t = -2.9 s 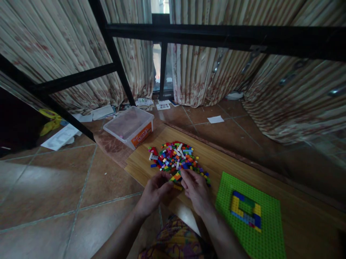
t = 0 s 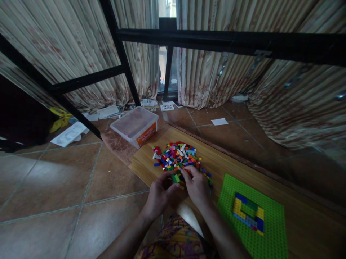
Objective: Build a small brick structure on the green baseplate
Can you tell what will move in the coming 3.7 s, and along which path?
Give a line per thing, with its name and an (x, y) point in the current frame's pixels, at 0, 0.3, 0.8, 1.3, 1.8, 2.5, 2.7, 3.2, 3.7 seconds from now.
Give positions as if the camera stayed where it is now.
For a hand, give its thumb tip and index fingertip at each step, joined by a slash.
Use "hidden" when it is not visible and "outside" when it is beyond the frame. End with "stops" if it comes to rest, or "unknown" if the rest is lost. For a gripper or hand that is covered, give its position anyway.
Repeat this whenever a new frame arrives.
dark green brick: (176, 178) (174, 176) (181, 176) (188, 175) (196, 175) (188, 185) (186, 186) (179, 185) (175, 185)
small lime green brick: hidden hidden (180, 182) (194, 198) (243, 217) hidden hidden hidden hidden
small pink brick: hidden hidden hidden hidden hidden (209, 190) (211, 191) (170, 156) (134, 125)
left hand: (181, 185)/(177, 174) (178, 183)/(175, 172) (177, 182)/(180, 174) (194, 198)/(193, 203) (199, 174)/(193, 170) (190, 186)/(188, 181) (185, 187)/(185, 183) (178, 187)/(179, 185) (174, 184)/(176, 182)
right hand: (183, 170)/(181, 172) (183, 171)/(182, 170) (178, 186)/(174, 180) (190, 204)/(187, 196) (242, 221)/(234, 209) (209, 190)/(205, 183) (217, 191)/(210, 183) (153, 131)/(153, 133) (173, 155)/(171, 154)

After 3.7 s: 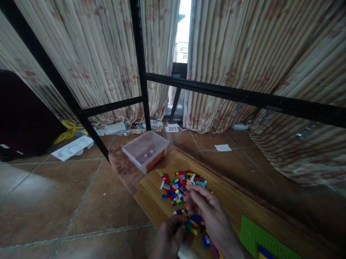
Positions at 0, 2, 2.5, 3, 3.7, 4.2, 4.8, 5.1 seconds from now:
dark green brick: (189, 226) outside outside outside stops
right hand: (191, 190)/(186, 187) outside outside outside outside outside outside outside

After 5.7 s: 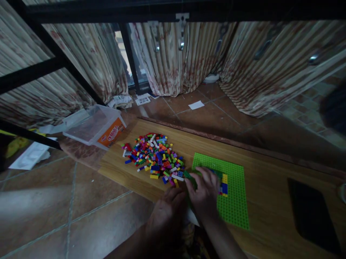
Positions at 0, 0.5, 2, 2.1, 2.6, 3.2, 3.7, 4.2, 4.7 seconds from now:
dark green brick: (188, 175) (183, 172) (176, 176) stops
small lime green brick: hidden hidden (205, 183) (221, 184) (229, 184) (213, 175) (212, 178) (211, 179) hidden
left hand: (185, 203)/(190, 197) (171, 196)/(177, 191) (168, 195)/(176, 194) (176, 198)/(183, 197) (194, 194)/(201, 195) (198, 187)/(206, 178) stops
right hand: (188, 178)/(190, 176) (183, 176)/(186, 176) (210, 183)/(204, 178) (226, 184)/(221, 182) (235, 185)/(229, 182) (216, 174)/(212, 179) (217, 177)/(213, 180) (216, 179)/(210, 179) (228, 181)/(220, 177)

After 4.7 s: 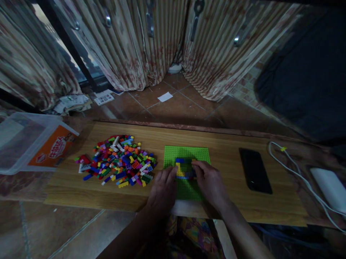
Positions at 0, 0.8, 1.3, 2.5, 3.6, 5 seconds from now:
left hand: (173, 182)/(179, 169) (180, 185)/(183, 171) (180, 185)/(182, 172) (183, 186)/(184, 171) (174, 208)/(178, 193) (141, 199)/(144, 188)
right hand: (195, 167)/(189, 165) (191, 175)/(188, 165) (190, 175)/(185, 167) (203, 175)/(199, 164) (194, 177)/(193, 167) (149, 181)/(145, 177)

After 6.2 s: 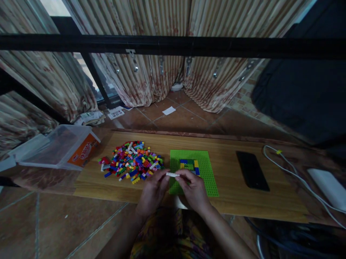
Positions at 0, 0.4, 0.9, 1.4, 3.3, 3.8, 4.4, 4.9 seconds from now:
long white brick: (172, 175) (189, 173) (187, 164) (190, 165) stops
left hand: (167, 179)/(169, 172) (181, 176)/(185, 172) (181, 170)/(185, 163) (187, 174)/(186, 165) (169, 200)/(173, 192) (147, 194)/(150, 187) (130, 189)/(134, 183) (94, 181)/(94, 173)
right hand: (177, 178)/(175, 176) (196, 174)/(193, 176) (193, 164)/(191, 167) (197, 164)/(197, 163) unknown

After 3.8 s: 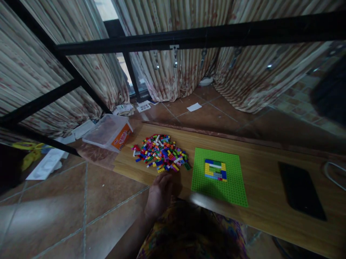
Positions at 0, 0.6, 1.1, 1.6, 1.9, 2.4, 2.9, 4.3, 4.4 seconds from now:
long white brick: (158, 139) (158, 139) (158, 139) (158, 139) (158, 142) (154, 144) (160, 151) (214, 164) (214, 164)
left hand: (171, 183)/(174, 178) (157, 175)/(160, 171) (129, 162)/(129, 155) (134, 146)/(136, 140) (133, 149)/(135, 140) (133, 149)/(135, 140) (133, 148)/(134, 141) (204, 169)/(210, 163) (206, 170)/(211, 163)

